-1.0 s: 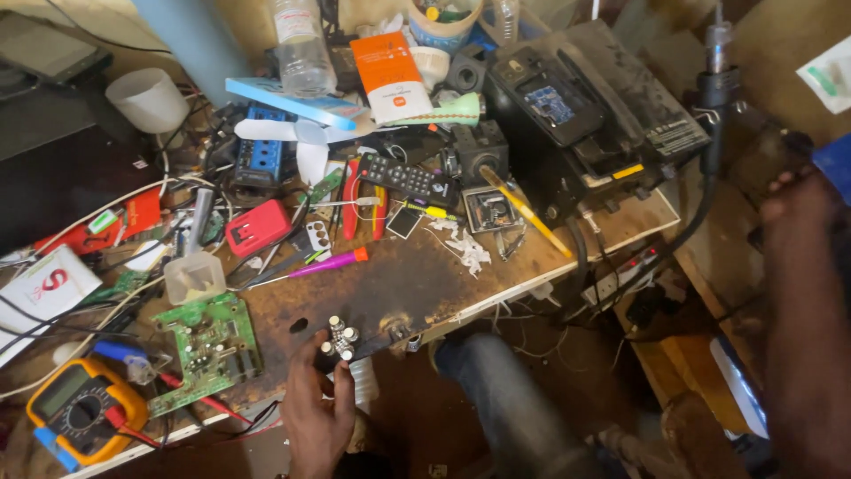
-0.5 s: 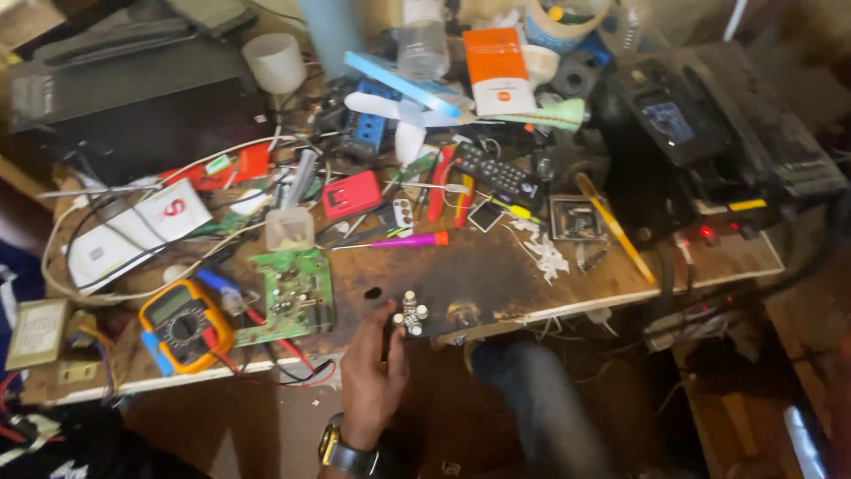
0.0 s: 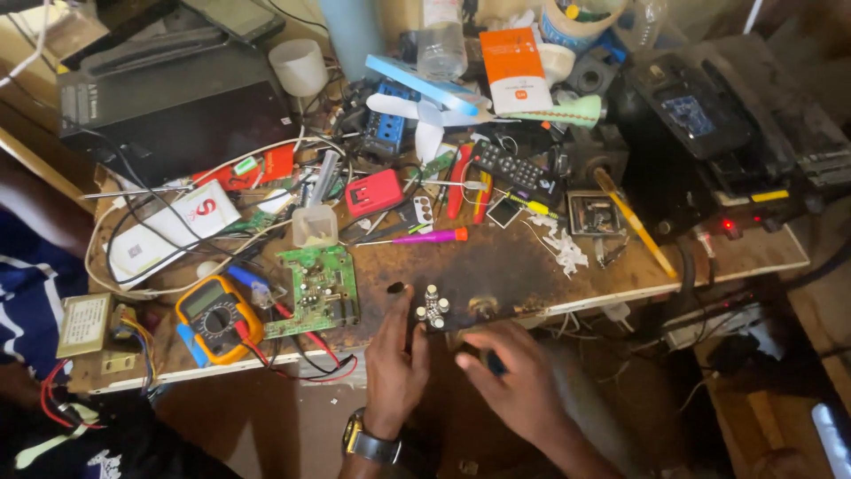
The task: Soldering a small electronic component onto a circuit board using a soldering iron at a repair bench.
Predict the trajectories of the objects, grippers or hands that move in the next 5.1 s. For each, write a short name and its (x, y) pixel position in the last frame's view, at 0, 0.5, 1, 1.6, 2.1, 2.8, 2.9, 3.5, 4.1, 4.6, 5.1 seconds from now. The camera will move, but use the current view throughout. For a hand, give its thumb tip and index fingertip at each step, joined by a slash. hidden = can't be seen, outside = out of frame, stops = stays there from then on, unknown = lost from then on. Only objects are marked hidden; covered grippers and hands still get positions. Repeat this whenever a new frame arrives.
small metal potentiometer: (441, 305) (442, 307) (447, 301) (451, 297) (460, 298) (460, 293) (460, 291) (467, 294) (453, 320) (454, 321) (447, 325)
left hand: (415, 327)/(410, 290) (417, 330)/(421, 304) (420, 311)/(418, 280) (414, 314)/(416, 301) (414, 319)/(416, 305) (408, 318)/(405, 302) (406, 318)/(400, 300) (412, 322)/(406, 312) (430, 332)/(428, 318) (434, 335)/(431, 315) (438, 339)/(426, 312)
right hand: (464, 355)/(470, 340) (446, 315)/(446, 302) (448, 306)/(443, 295) (454, 302)/(448, 290) (464, 304)/(454, 291) (465, 299)/(452, 287) (463, 300)/(454, 287) (471, 301)/(466, 283) (457, 333)/(452, 314) (458, 332)/(454, 314) (452, 336)/(451, 316)

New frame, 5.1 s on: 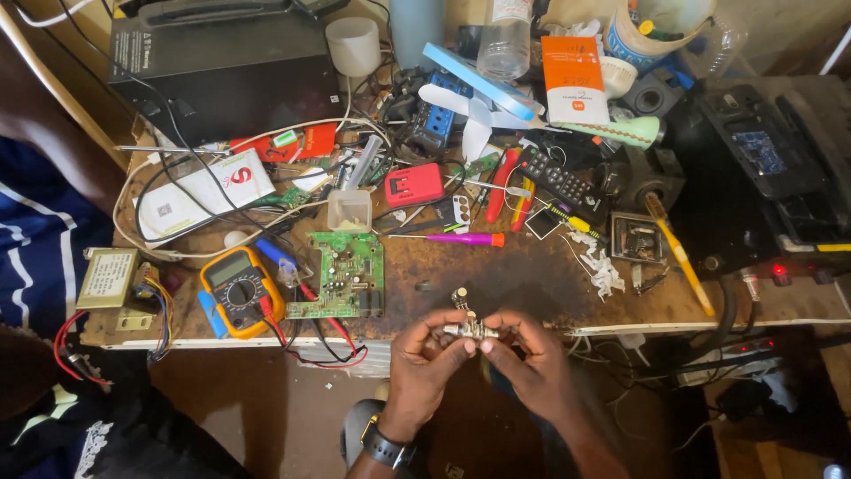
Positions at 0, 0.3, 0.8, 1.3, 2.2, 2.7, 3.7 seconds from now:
right hand: (488, 344)/(487, 322) (489, 346)/(487, 325) (489, 347)/(488, 327) (490, 352)/(490, 333) (487, 358)/(495, 343) (489, 359)/(492, 341) (489, 357)/(487, 322)

